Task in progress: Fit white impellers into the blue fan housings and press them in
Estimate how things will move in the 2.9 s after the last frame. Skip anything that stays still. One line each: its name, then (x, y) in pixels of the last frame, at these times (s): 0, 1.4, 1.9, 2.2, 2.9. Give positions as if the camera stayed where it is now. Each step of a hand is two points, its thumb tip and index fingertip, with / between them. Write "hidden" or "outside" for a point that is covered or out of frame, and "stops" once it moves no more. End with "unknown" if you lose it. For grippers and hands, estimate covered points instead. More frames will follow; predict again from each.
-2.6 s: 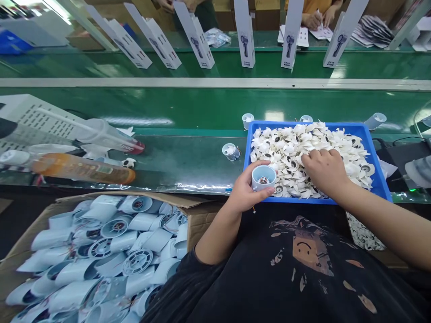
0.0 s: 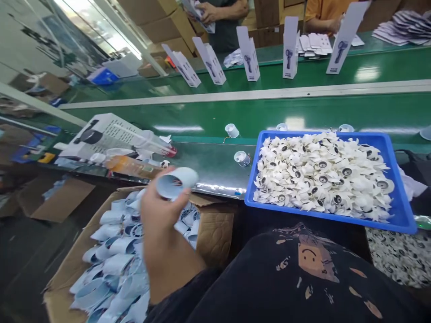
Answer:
light blue fan housing: (176, 183) (278, 195) (251, 191) (262, 193) (267, 202)
left hand: (188, 187)/(181, 177) (290, 220)/(286, 182) (257, 202)/(259, 175) (277, 213)/(272, 180) (289, 211)/(288, 192)

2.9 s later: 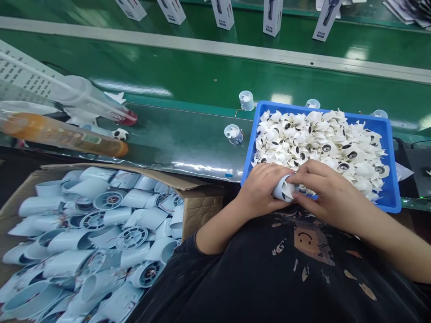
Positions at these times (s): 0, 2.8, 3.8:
light blue fan housing: (283, 188) (235, 93) (235, 93)
light blue fan housing: hidden (337, 201) (269, 191)
left hand: (297, 196)/(294, 175) (358, 229)/(361, 187) (287, 206)/(284, 179)

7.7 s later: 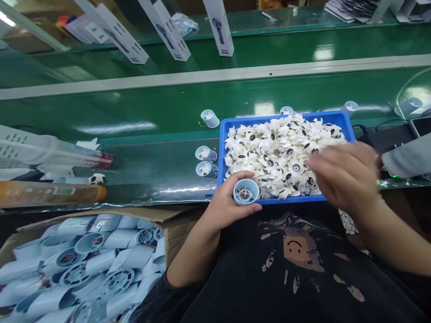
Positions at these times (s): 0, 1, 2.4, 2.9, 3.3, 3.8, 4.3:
light blue fan housing: (246, 192) (246, 188) hidden hidden hidden (213, 217) (267, 199)

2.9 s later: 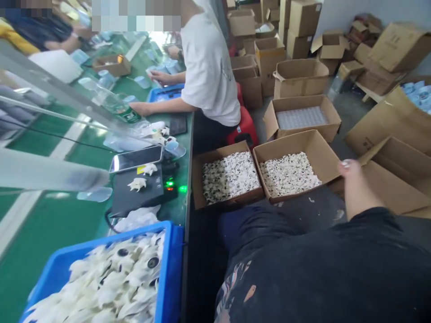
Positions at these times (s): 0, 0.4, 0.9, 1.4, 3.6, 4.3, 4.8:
translucent hanging tool with green top: (44, 172) (44, 172) (44, 172) hidden outside outside outside

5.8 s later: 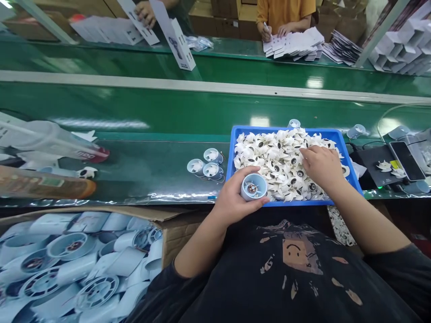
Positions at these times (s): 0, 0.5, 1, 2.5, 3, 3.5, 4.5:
light blue fan housing: (254, 187) (264, 188) (268, 190) (273, 120) stops
light blue fan housing: hidden hidden hidden hidden (62, 217) (354, 192) (264, 169)
translucent hanging tool with green top: (414, 167) (414, 167) hidden hidden hidden (401, 141) (394, 173)
left hand: (268, 198)/(259, 170) (277, 204)/(271, 174) (280, 201)/(275, 175) (123, 229)/(101, 226) (103, 212)/(68, 192) (337, 217)/(329, 194) (268, 189)/(258, 164)
right hand: (305, 158)/(299, 152) (299, 157)/(296, 153) (288, 185)/(282, 176) unknown

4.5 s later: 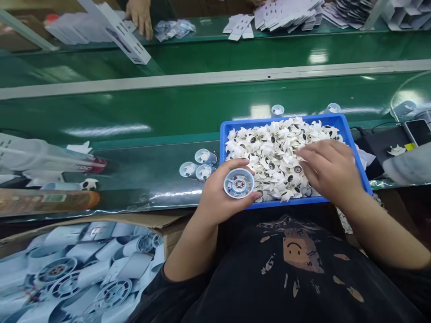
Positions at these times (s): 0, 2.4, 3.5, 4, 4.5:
light blue fan housing: (238, 183) hidden (250, 114) stops
light blue fan housing: hidden hidden (320, 209) (319, 204) (206, 188)
translucent hanging tool with green top: (409, 165) hidden (420, 141) (403, 152) (383, 165)
left hand: (260, 193)/(248, 165) (116, 234)/(77, 243) (336, 220)/(333, 197) (328, 223)/(328, 187) (228, 197)/(214, 166)

